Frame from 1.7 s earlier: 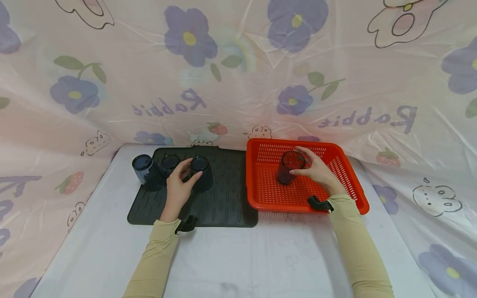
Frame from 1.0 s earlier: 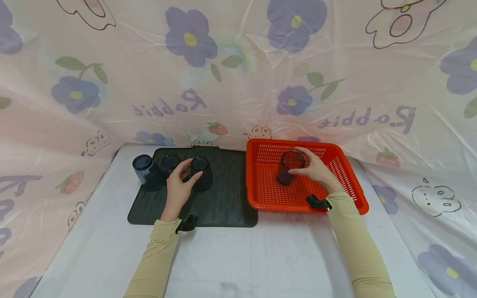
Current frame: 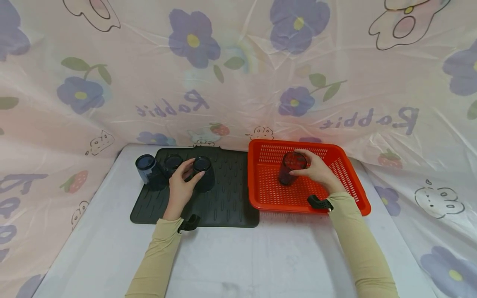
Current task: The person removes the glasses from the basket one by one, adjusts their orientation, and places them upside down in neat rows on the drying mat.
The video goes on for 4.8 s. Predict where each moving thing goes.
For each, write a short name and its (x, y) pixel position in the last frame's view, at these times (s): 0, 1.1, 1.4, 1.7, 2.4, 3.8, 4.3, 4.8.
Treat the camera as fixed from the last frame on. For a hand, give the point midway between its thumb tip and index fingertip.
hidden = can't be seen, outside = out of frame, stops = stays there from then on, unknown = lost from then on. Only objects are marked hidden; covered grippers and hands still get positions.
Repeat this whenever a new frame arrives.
dark translucent drinking glass: (291, 168) (288, 172) (287, 173) (287, 174) (290, 172) (281, 167) (272, 165) (262, 169)
right hand: (295, 161) (290, 165) (290, 166) (291, 166) (294, 164) (288, 159) (281, 156) (270, 159)

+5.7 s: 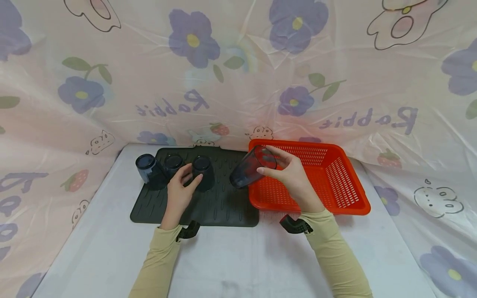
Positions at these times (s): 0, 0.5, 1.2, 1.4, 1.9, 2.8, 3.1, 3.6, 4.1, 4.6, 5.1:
dark translucent drinking glass: (252, 167) (250, 166) (247, 166) (245, 166) (241, 168) (239, 168) (236, 168) (233, 168) (231, 171) (228, 171) (227, 172)
left hand: (197, 170) (197, 171) (200, 170) (206, 169) (220, 172) (226, 177) (223, 174) (219, 170) (216, 166) stops
right hand: (265, 156) (264, 156) (262, 154) (261, 154) (258, 155) (258, 158) (257, 161) (255, 164) (252, 171) (248, 175) (248, 176)

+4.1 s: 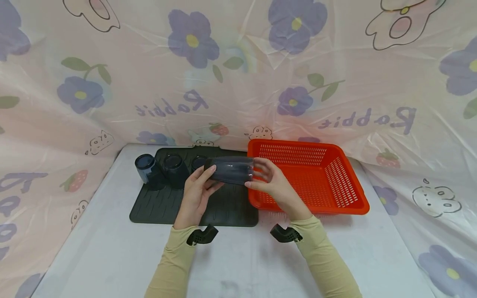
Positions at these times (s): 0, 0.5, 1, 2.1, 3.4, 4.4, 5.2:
left hand: (215, 166) (210, 165) (213, 165) (210, 164) (222, 167) (233, 171) (233, 170)
right hand: (251, 171) (248, 175) (247, 176) (255, 171) (272, 166) (274, 168) (276, 168)

